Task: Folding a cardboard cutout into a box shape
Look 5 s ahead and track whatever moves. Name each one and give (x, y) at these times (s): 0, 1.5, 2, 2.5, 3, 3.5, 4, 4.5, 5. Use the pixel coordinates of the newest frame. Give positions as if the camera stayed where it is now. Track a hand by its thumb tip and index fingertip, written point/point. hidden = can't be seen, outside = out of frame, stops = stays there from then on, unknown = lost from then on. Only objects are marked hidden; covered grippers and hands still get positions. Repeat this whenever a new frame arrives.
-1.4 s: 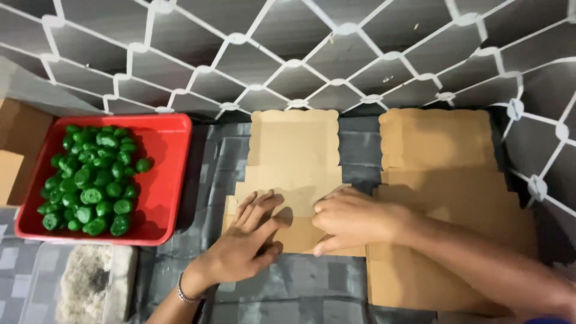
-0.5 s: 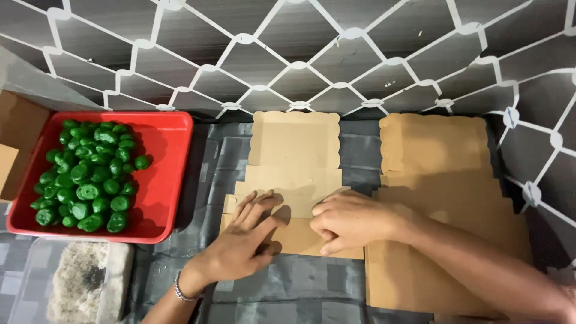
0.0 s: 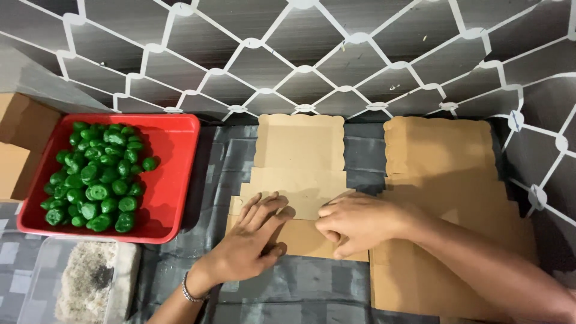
left hand: (282, 247)/(293, 220) (295, 246)/(299, 217) (298, 250)/(300, 220) (297, 249)/(296, 215) (302, 253)/(299, 215) (304, 253)/(302, 220) (297, 251)/(300, 221) (295, 253)/(298, 223) (274, 250)/(297, 229)
right hand: (340, 254)/(341, 238) (324, 258)/(340, 243) (322, 259)/(339, 239) (322, 263)/(335, 239) (317, 258)/(339, 241) (319, 261)/(338, 241) (324, 258)/(338, 241) stops

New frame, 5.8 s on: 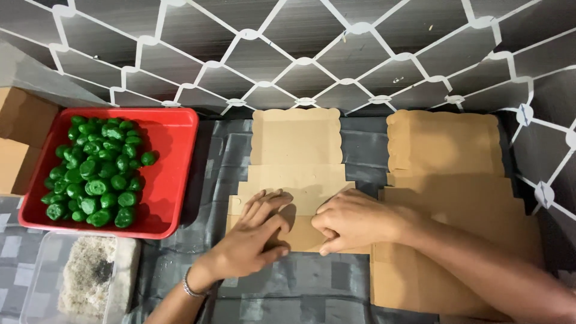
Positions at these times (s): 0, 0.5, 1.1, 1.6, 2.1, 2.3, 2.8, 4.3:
left hand: (287, 249)/(281, 237) (250, 247)/(281, 226) (279, 248)/(286, 222) (269, 249)/(264, 242) (284, 239)/(270, 235) (278, 244)/(274, 237) (273, 230)/(274, 232) (300, 251)/(289, 216)
right hand: (325, 254)/(338, 234) (339, 256)/(337, 234) (334, 253)/(339, 236) (333, 250)/(342, 236) (322, 252)/(341, 233) (341, 248)/(340, 239) (323, 248)/(342, 232) (327, 253)/(335, 235)

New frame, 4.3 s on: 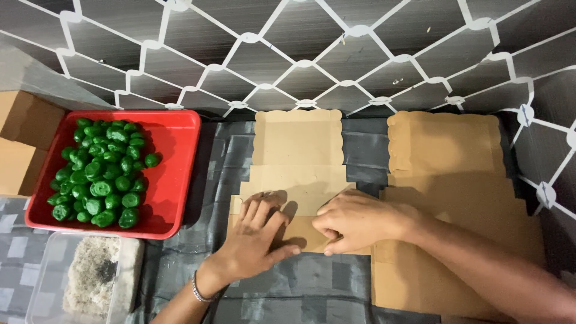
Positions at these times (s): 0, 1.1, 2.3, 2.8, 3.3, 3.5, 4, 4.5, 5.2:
left hand: (300, 250)/(290, 216) (276, 245)/(284, 232) (291, 245)/(294, 212) (277, 248)/(289, 224) (288, 247)/(288, 220) (286, 239)/(289, 222) (297, 247)/(300, 211) (294, 247)/(298, 221) (295, 247)/(298, 218)
right hand: (328, 253)/(336, 235) (335, 252)/(342, 236) (332, 255)/(336, 236) (344, 253)/(337, 235) (322, 255)/(335, 232) (318, 246)/(335, 231) (314, 252)/(333, 231) (318, 251)/(335, 229) (323, 257)/(334, 230)

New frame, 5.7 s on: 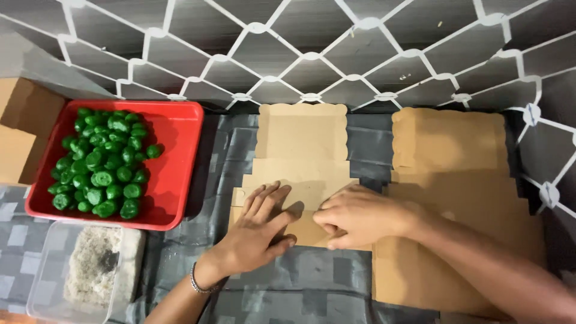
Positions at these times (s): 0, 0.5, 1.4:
left hand: (294, 239)/(301, 213) (282, 239)/(295, 220) (283, 240)/(284, 228)

